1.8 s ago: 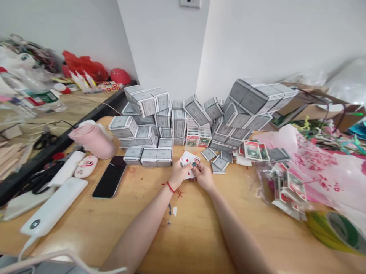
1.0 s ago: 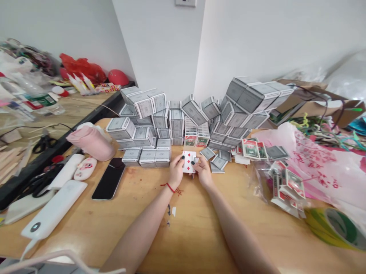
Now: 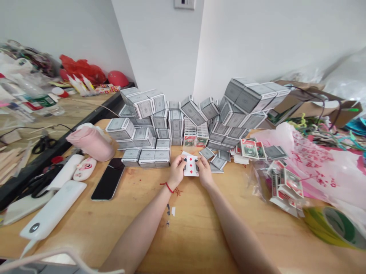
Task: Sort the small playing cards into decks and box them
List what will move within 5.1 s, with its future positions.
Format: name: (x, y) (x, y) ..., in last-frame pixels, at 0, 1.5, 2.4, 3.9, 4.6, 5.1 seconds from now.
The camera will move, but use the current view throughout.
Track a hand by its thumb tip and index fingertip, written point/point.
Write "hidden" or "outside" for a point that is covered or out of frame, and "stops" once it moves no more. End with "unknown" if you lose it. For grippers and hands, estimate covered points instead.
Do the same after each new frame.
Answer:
right hand: (196, 162)/(196, 161) (189, 166)/(186, 169) (188, 168)/(185, 171) (192, 164)/(192, 165) (196, 161)/(197, 160) (192, 163)/(190, 162)

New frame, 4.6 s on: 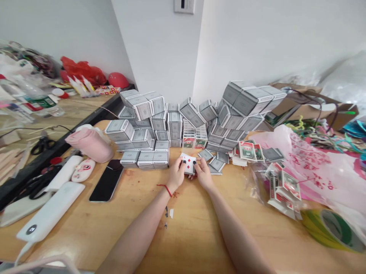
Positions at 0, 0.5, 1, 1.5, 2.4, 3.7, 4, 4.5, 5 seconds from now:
left hand: (185, 164)/(188, 163) (181, 163)/(184, 165) (183, 163)/(185, 163) (183, 165)/(185, 165) (185, 162)/(186, 161) (182, 160)/(182, 160) (185, 162)/(182, 159) (183, 160)/(183, 158) (187, 163)/(191, 159)
right hand: (194, 163)/(195, 162) (191, 165)/(188, 164) (191, 165)/(190, 164) (190, 168)/(191, 166) (189, 166)/(191, 167) (184, 169)/(185, 168) (188, 166)/(187, 164) (193, 162)/(192, 169) (193, 163)/(189, 161)

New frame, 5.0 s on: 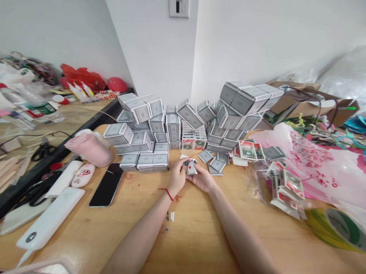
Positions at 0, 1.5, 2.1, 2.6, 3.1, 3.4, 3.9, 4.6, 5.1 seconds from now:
left hand: (187, 165)/(191, 160) (192, 172)/(193, 170) (192, 171)/(191, 159) (193, 174)/(192, 158) (192, 174)/(193, 158) (190, 174)/(193, 158) (191, 175)/(194, 159) (192, 177)/(197, 162) (192, 167)/(194, 161)
right hand: (193, 165)/(189, 163) (196, 162)/(195, 164) (200, 159)/(195, 162) (199, 161)/(196, 158) (194, 164)/(193, 159) (193, 165)/(192, 159) (193, 166)/(193, 161) (193, 168)/(193, 161) (192, 172)/(195, 158)

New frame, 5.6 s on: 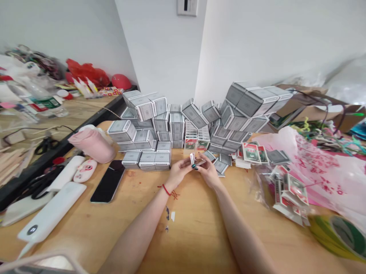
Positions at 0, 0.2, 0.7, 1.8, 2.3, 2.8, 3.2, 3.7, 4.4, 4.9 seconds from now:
right hand: (197, 168)/(200, 154) (201, 163)/(201, 155) (201, 166)/(200, 155) (199, 165)/(197, 154) (198, 164)/(194, 158) (198, 164)/(194, 158) (198, 164)/(193, 159) (197, 164)/(194, 169) (194, 167)/(192, 164) (195, 168)/(193, 166)

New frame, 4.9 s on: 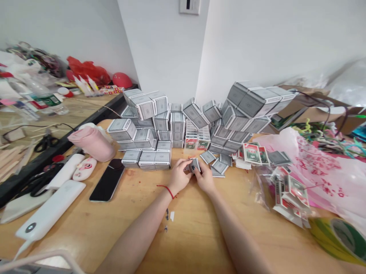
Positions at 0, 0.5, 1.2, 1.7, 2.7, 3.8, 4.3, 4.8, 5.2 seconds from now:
folded playing cards with grey backs: (194, 165) (191, 166) (191, 169) (191, 167) (213, 156) (210, 156) stops
left hand: (189, 172)/(194, 162) (188, 164)/(190, 162) (188, 163)/(187, 175) (192, 167)/(188, 176) (191, 166)/(188, 178) unknown
right hand: (195, 168)/(193, 166) (194, 167)/(192, 169) (192, 168)/(193, 174) (196, 166)/(196, 173) (214, 160)/(214, 157) (205, 164)/(203, 162) (204, 164)/(202, 163) (197, 166)/(192, 158) (193, 153)/(188, 140)

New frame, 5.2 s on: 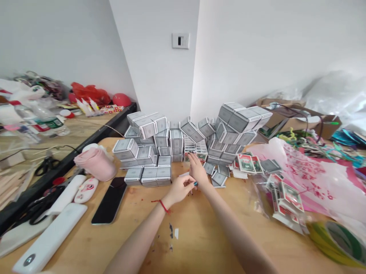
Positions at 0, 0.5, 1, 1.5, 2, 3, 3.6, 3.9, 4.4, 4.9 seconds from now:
red and green playing card box: (189, 158) (190, 157) (189, 155) (191, 159) (191, 172) (192, 181) stops
left hand: (196, 184)/(197, 187) (193, 186)/(192, 190) (194, 187)/(195, 188) (191, 183)/(192, 185) (190, 179)/(185, 167) (192, 184)/(195, 177) stops
right hand: (193, 166)/(188, 154) (191, 165)/(187, 153) (188, 159)/(186, 152) (192, 163)/(189, 162) (200, 168)/(201, 168) (200, 180)/(197, 172) stops

